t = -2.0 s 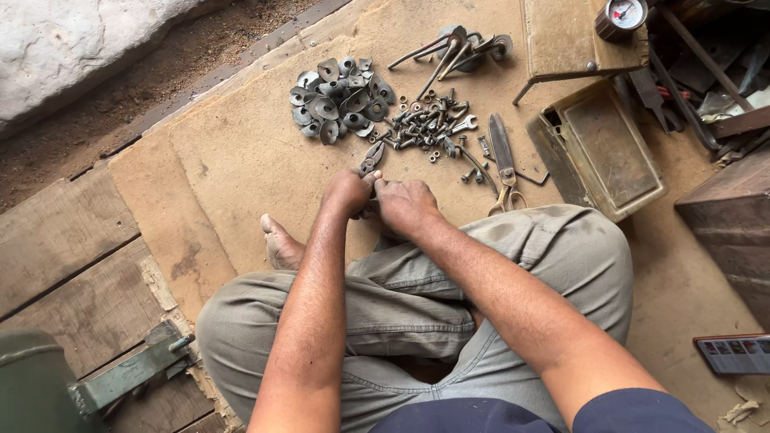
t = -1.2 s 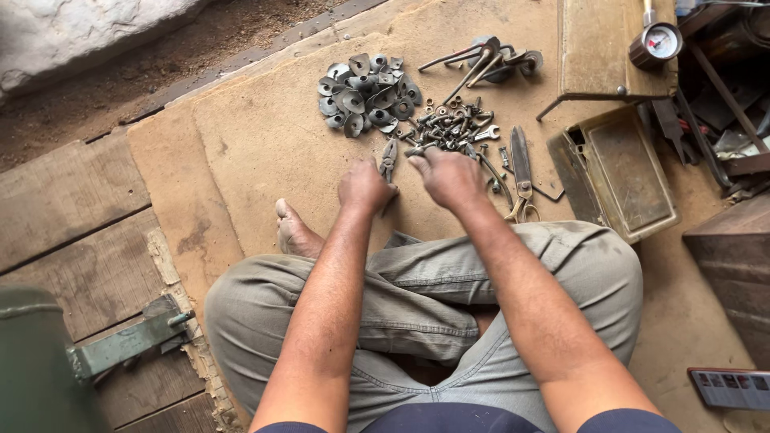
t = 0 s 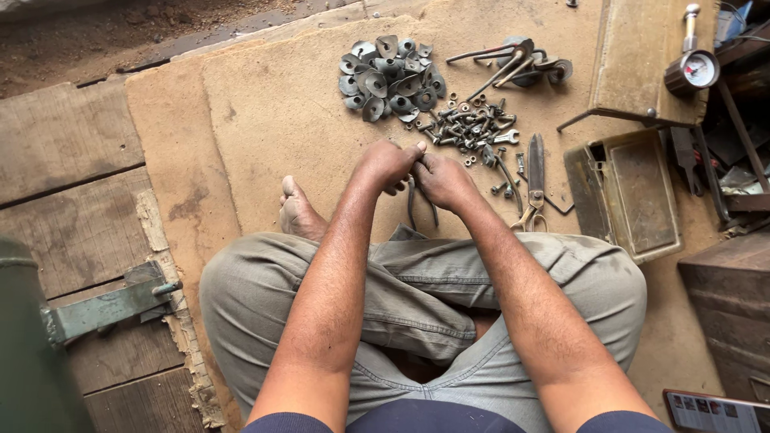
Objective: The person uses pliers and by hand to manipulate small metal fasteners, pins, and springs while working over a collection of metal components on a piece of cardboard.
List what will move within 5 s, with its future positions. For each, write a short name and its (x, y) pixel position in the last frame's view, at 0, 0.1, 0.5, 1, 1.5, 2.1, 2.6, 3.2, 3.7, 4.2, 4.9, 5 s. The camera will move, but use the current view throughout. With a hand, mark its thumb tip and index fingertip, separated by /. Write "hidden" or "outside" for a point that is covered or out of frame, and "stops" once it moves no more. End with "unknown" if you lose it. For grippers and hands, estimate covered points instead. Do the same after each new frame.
bent hook bolt with washer: hidden hidden (400, 156) (394, 161) (397, 160) (391, 158) (390, 153) (388, 163) (394, 158) (384, 146) (378, 132) (381, 139)
left hand: (426, 142)/(409, 173) (423, 142)/(408, 171) (395, 138)/(400, 160) (388, 138)/(394, 158) (393, 146)/(391, 158) (378, 137)/(385, 164) (372, 128)/(381, 154) (377, 139)/(376, 167) (385, 137)/(383, 158) (368, 130)/(372, 146) (360, 124)/(367, 136) (367, 129)/(373, 141)
right hand: (414, 162)/(415, 171) (414, 161)/(415, 168) (395, 165)/(405, 174) (404, 176)/(406, 176) (394, 178)/(401, 187) (394, 179)/(401, 187) (392, 177)/(397, 182) (387, 182)/(392, 191) (391, 177)/(394, 190) (389, 187)/(407, 174) (439, 199)/(437, 175) (446, 196)/(437, 178)

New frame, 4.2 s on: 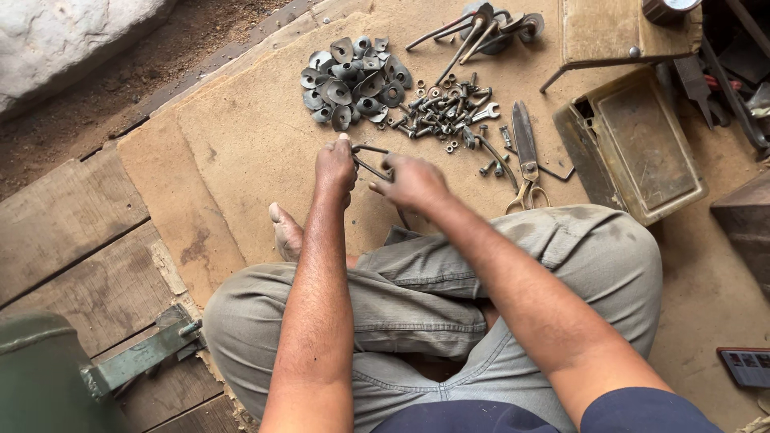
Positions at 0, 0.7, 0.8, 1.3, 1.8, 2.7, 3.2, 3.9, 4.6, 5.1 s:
bent hook bolt with washer: (362, 148) (350, 137) (356, 142) (370, 159) (366, 165) (357, 158) (356, 162) (342, 165) (349, 167) (346, 171)
small slim spanner: (372, 170) (365, 161) (373, 170) (372, 180) (368, 178) (361, 172) (356, 179) (353, 176) (357, 184) (358, 185)
left hand: (342, 136)/(350, 151) (331, 133)/(340, 143) (339, 136)/(348, 147) (352, 154)/(358, 167) (350, 147)/(360, 169) (340, 135)/(363, 143) (338, 136)/(358, 141) (322, 130)/(360, 144) (331, 131)/(353, 155) (322, 129)/(354, 158)
right hand: (369, 190)/(387, 173) (426, 192)/(420, 166) (432, 187)/(422, 169) (372, 204)/(383, 198) (369, 189)/(381, 200) (365, 182)/(368, 199) (356, 191)/(361, 202) (358, 181)/(356, 204) (356, 195)/(366, 208) (356, 193)/(364, 206)

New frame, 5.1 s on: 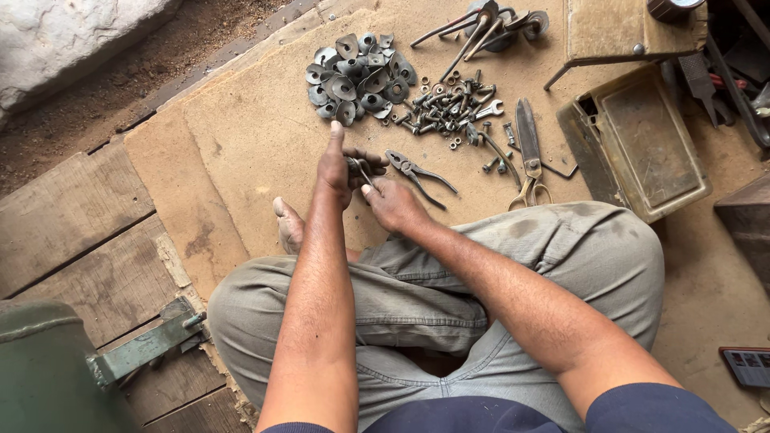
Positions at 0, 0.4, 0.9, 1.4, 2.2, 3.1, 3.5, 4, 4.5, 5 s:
bent hook bolt with washer: (355, 165) (350, 174) (354, 173) (356, 175) (357, 174) (357, 175) (360, 173) (359, 174) (362, 165) (369, 138)
small slim spanner: (367, 179) (363, 180) (361, 184) (363, 184) (362, 185) (361, 186) (362, 185) (363, 185) (365, 176) (382, 159)
left hand: (331, 123)/(363, 152) (334, 127)/(357, 159) (324, 127)/(351, 156) (327, 131)/(352, 158) (324, 132)/(352, 157) (314, 135)/(346, 160) (319, 133)/(349, 157) (347, 159)/(343, 169) (344, 154)/(354, 171) (349, 137)/(359, 134)
right hand: (364, 187)/(372, 200) (368, 195)/(377, 197) (366, 198)/(376, 201) (363, 194)/(374, 204) (367, 195)/(377, 201) (369, 204)/(373, 201) (369, 197)/(376, 196) (379, 197)/(377, 192) (375, 190)/(379, 187) (389, 169)/(398, 166)

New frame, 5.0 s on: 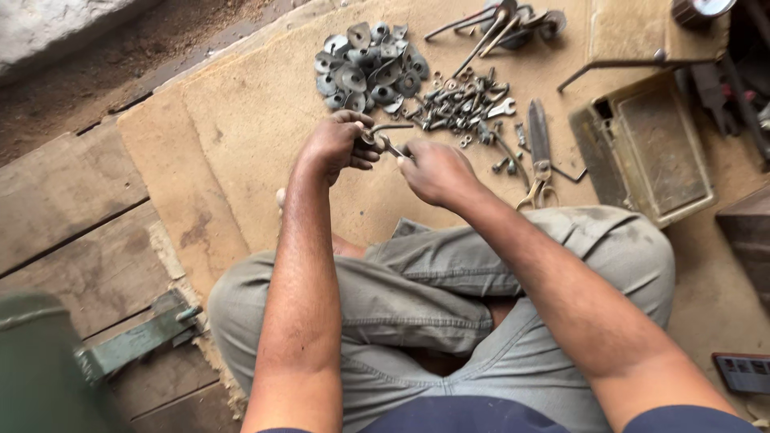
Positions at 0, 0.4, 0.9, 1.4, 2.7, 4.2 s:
bent hook bolt with washer: (380, 127) (381, 123) (379, 145) (378, 158) (381, 156) (383, 144)
small slim spanner: (395, 150) (397, 140) (380, 161) (376, 172) (380, 170) (386, 167)
left hand: (360, 125)/(370, 123) (361, 117)/(375, 118) (364, 132)/(370, 147) (363, 145)/(368, 165) (365, 149)/(365, 171) (364, 136)/(374, 149)
right hand: (402, 161)/(410, 158) (396, 153)/(400, 154) (383, 172)/(386, 180) (377, 183)/(383, 189) (382, 182)/(393, 186) (392, 183)/(399, 180)

